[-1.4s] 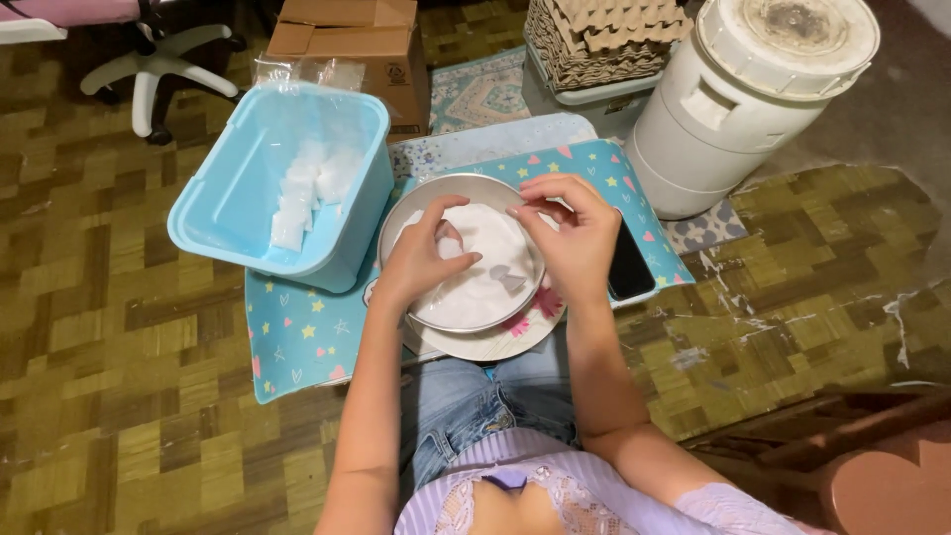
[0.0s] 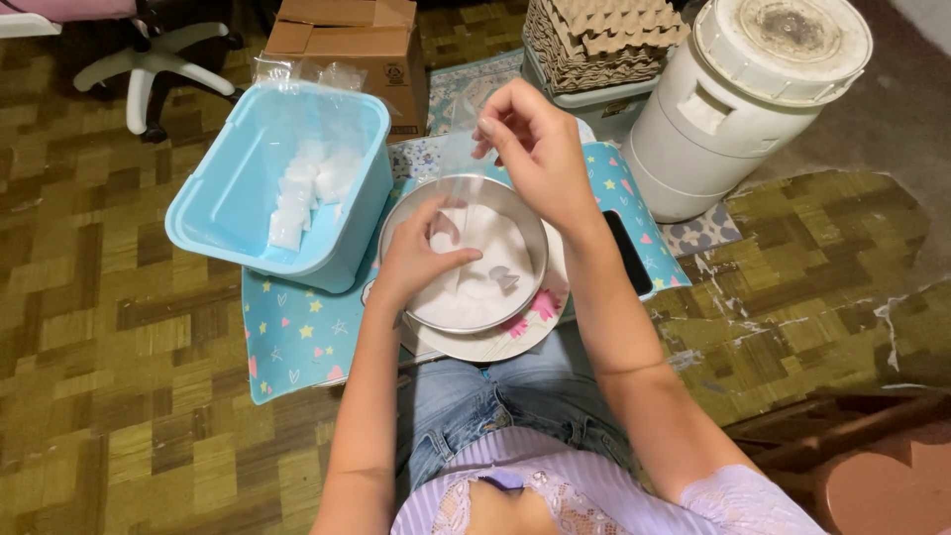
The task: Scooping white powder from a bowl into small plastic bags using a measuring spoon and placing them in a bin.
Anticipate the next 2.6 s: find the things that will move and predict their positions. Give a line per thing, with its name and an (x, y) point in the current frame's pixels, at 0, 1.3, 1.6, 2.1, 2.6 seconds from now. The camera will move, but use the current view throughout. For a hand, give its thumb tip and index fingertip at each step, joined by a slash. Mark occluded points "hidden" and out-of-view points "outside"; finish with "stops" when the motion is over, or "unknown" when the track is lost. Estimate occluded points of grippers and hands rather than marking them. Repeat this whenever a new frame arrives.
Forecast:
left hand: (481, 252)/(464, 205) (463, 240)/(453, 221) (467, 249)/(456, 225) (458, 225)/(457, 221) (466, 241)/(460, 229)
right hand: (486, 120)/(488, 135) (461, 201)/(465, 191) (478, 188)/(479, 190) (462, 210)/(470, 199) (462, 216)/(467, 209)

